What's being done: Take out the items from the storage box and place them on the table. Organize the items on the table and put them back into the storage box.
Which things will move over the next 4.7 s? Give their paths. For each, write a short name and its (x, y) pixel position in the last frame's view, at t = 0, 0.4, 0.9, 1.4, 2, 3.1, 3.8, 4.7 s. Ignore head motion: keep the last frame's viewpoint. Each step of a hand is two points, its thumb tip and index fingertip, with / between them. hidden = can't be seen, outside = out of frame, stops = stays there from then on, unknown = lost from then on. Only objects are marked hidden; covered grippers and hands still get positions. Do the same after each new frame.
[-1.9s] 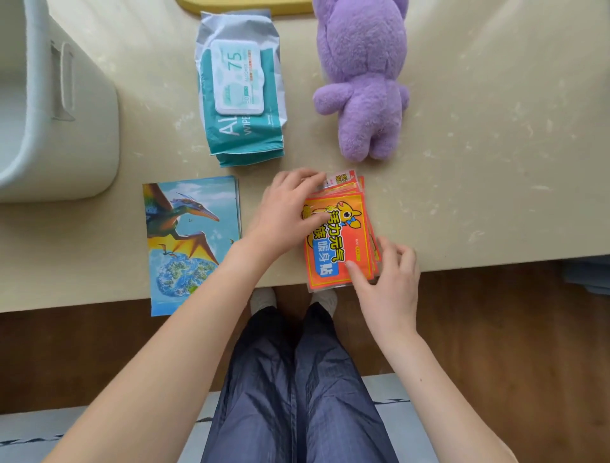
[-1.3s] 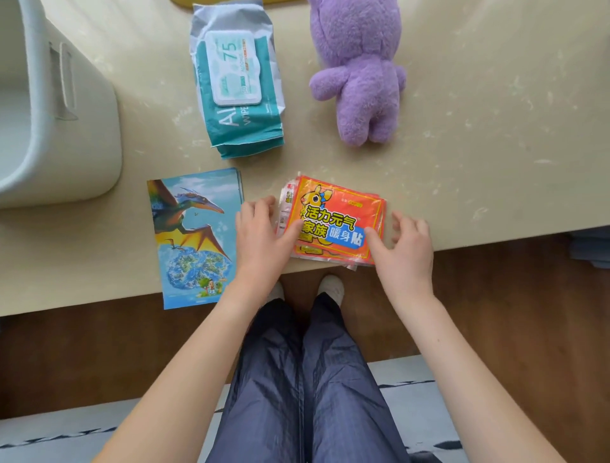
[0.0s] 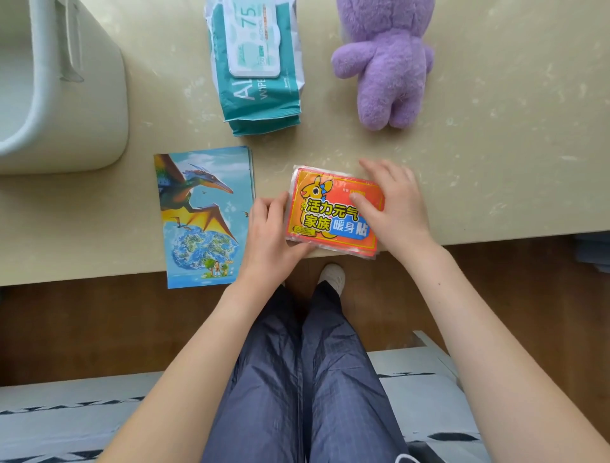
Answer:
stack of orange heat patch packets: (335, 212) (339, 208) (357, 194) stops
left hand: (317, 242)/(288, 196) (317, 242)/(293, 194) (341, 231)/(310, 188) (243, 249)/(231, 189) outside (172, 252)/(161, 218) (177, 253)/(166, 217) (102, 259)/(107, 236)
right hand: (355, 193)/(363, 162) (366, 221)/(384, 202) (391, 203)/(406, 178) (465, 196)/(473, 140) (372, 336)/(370, 243) (246, 259)/(263, 231) (229, 246)/(230, 206) (239, 276)/(247, 216)

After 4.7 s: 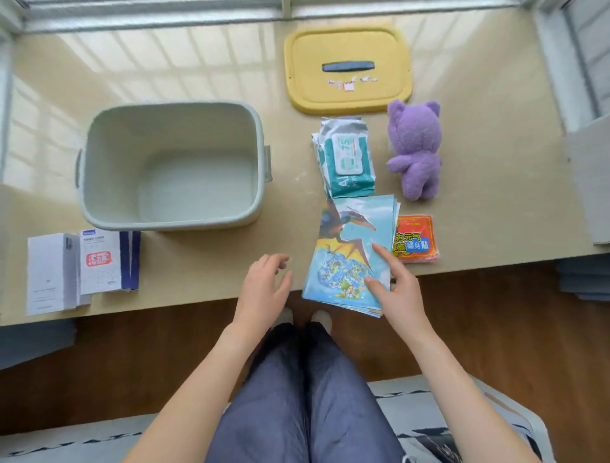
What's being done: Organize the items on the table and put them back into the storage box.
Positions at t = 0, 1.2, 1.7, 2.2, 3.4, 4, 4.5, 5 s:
stack of orange heat patch packets: (410, 238) (411, 236) (416, 236) (425, 230) outside (37, 188) (44, 202) (48, 202)
stack of blue dinosaur picture cards: (353, 254) (471, 237) (471, 236) (568, 217) (137, 214) (120, 152) (142, 173) (147, 170)
left hand: (288, 274)/(288, 261) (394, 248)/(374, 229) (401, 250)/(399, 230) (405, 255)/(397, 228) outside (42, 222)/(25, 207) (43, 228)/(35, 223) (50, 231)/(35, 223)
right hand: (367, 279)/(372, 247) (474, 262)/(476, 242) (473, 262)/(475, 242) (541, 246)/(553, 214) (230, 232)/(233, 189) (190, 186)/(184, 159) (197, 204)/(198, 185) (201, 203)/(204, 184)

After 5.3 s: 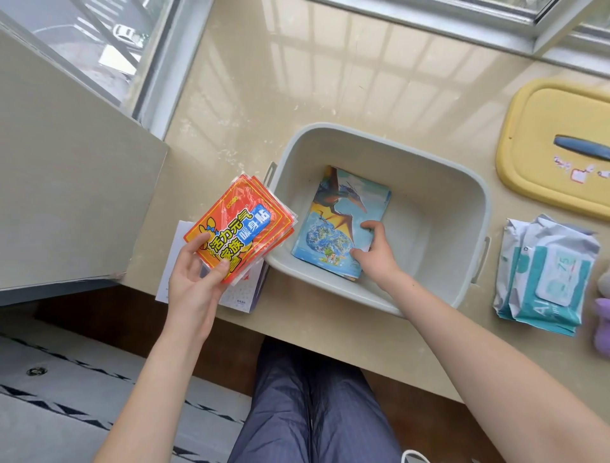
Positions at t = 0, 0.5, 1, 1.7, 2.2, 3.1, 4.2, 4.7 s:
stack of orange heat patch packets: (239, 230) (241, 229) (241, 229) (266, 212) (390, 212) (392, 240) (403, 235) (401, 238)
left hand: (227, 259)/(211, 234) (227, 259)/(211, 234) (229, 258)/(213, 233) (245, 244)/(231, 210) (361, 226)/(370, 195) (371, 225)/(394, 203) (383, 231)/(388, 192) (381, 232)/(381, 211)
right hand: (356, 250)/(362, 228) (365, 241)/(382, 228) (367, 241)/(375, 228) (439, 242)/(445, 218) (463, 249)/(493, 226) (461, 251)/(491, 228) (448, 254)/(490, 228) (448, 252)/(490, 227)

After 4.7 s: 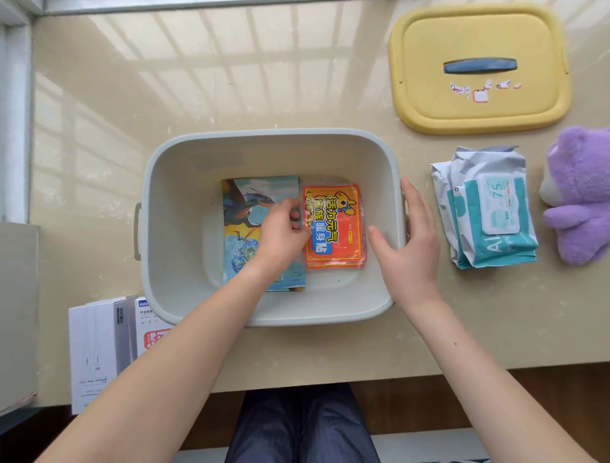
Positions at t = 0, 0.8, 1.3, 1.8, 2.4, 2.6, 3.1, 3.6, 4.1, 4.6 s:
long white cable boxes: (98, 351) (98, 351) (98, 351) (98, 351) (98, 351) (98, 351) (98, 351) (103, 351) (99, 355) outside
white and navy boxes with red label: (152, 330) (152, 330) (152, 330) (152, 330) (152, 330) (152, 330) (152, 330) (167, 336) (150, 345) (15, 452)
left hand: (309, 229)/(301, 207) (325, 272)/(309, 210) (334, 247)/(302, 197) (310, 229)/(299, 204) (136, 399)/(140, 329) outside/(20, 420) (7, 414)/(1, 377) (99, 360)/(93, 338) (96, 367)/(95, 356) outside
right hand: (375, 227)/(405, 183) (375, 226)/(405, 183) (377, 226)/(406, 183) (375, 226)/(403, 182) (306, 338)/(307, 274) (247, 398)/(229, 348) (136, 404)/(148, 357) (162, 344)/(187, 326) (150, 356)/(177, 333) (41, 454)/(54, 395)

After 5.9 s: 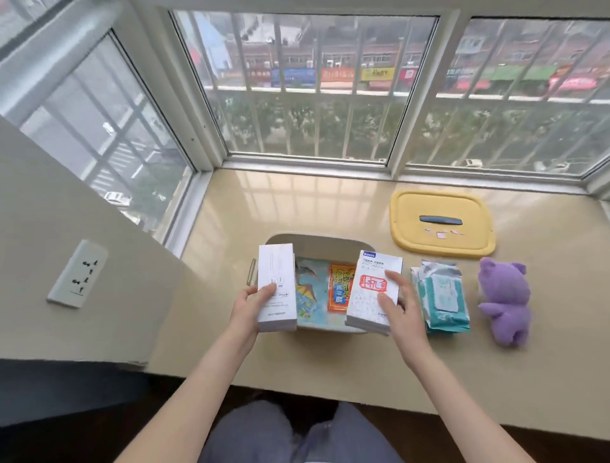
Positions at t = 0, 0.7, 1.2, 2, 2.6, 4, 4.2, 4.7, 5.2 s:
long white cable boxes: (276, 284) (292, 268) (293, 268) (240, 253) (227, 265) (249, 263) (281, 264) (289, 270) (288, 269)
white and navy boxes with red label: (374, 289) (332, 250) (320, 250) (281, 245) (262, 250) (250, 230) stops
left hand: (278, 289)/(268, 291) (294, 271)/(280, 272) (292, 273)/(283, 272) (238, 259)/(234, 259) (225, 271)/(222, 270) (247, 271)/(241, 265) (279, 270)/(271, 266) (290, 275)/(277, 270) (284, 273)/(275, 268)
right hand: (380, 296)/(383, 276) (349, 275)/(350, 257) (335, 276)/(336, 260) (301, 274)/(302, 262) (288, 280)/(300, 259) (304, 272)/(311, 247) (314, 268)/(318, 249) (316, 273)/(318, 260) (355, 288)/(358, 266)

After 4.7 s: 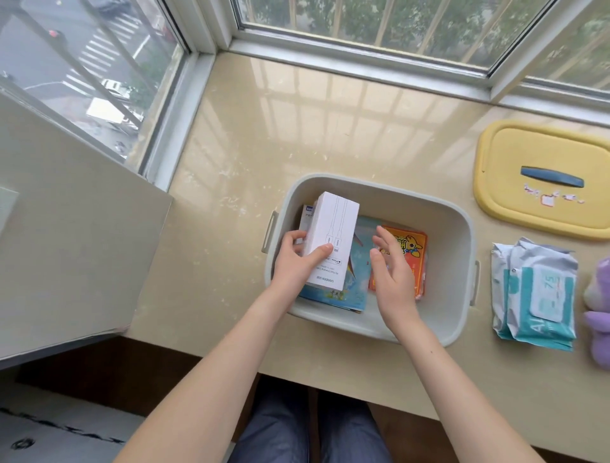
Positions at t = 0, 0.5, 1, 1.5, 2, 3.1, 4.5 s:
long white cable boxes: (331, 241) (328, 236) (327, 234) (325, 230) (330, 226) (324, 227) (400, 362)
left hand: (330, 247)/(308, 234) (320, 241)/(305, 228) (339, 268)/(324, 220) (337, 269)/(324, 220) (339, 258)/(324, 216) (336, 246)/(333, 212) outside
right hand: (372, 251)/(376, 229) (425, 276)/(437, 245) (440, 274)/(473, 243) (440, 275)/(475, 242) (442, 274)/(475, 242) (442, 275)/(474, 243) outside

